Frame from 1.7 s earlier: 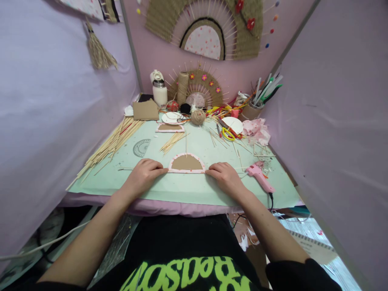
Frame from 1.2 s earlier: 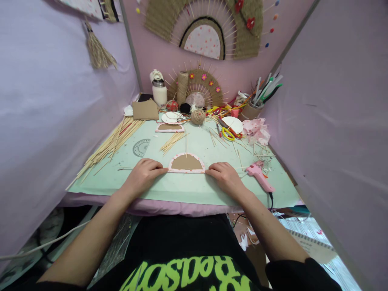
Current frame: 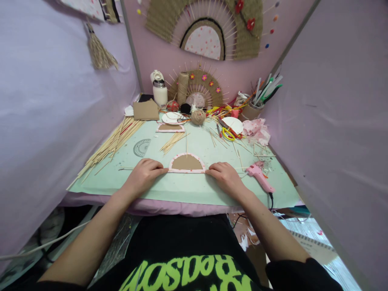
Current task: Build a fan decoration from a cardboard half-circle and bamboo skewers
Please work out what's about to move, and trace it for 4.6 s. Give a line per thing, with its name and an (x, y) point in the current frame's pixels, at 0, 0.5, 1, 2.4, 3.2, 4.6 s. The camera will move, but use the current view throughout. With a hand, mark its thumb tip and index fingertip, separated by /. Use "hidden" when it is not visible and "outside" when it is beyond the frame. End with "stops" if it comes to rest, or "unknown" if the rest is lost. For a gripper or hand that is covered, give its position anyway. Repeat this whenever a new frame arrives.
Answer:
pink hot glue gun: (258, 175) (258, 175) (258, 175) (257, 171) (336, 169) (241, 167)
left hand: (161, 170)/(169, 170) (161, 170)/(169, 170) (161, 170)/(169, 170) (174, 169)/(175, 156) (179, 168)/(179, 157) (205, 189)/(209, 172)
right hand: (212, 172)/(205, 172) (212, 172)/(205, 173) (212, 173)/(205, 173) (250, 175)/(259, 169) (318, 173)/(313, 172) (233, 172)/(226, 171)

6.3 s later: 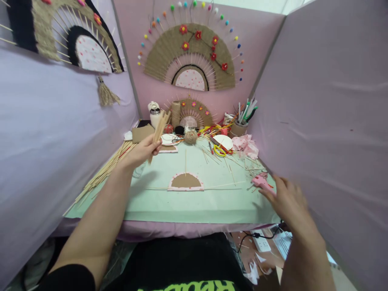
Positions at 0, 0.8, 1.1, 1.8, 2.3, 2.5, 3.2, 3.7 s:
bunch of short bamboo skewers: (158, 134) (182, 174) (182, 174) (177, 151) (181, 150) stops
left hand: (164, 146)/(161, 148) (181, 188)/(187, 187) (184, 190)/(187, 191) (181, 159)/(181, 166) (184, 160)/(184, 165) stops

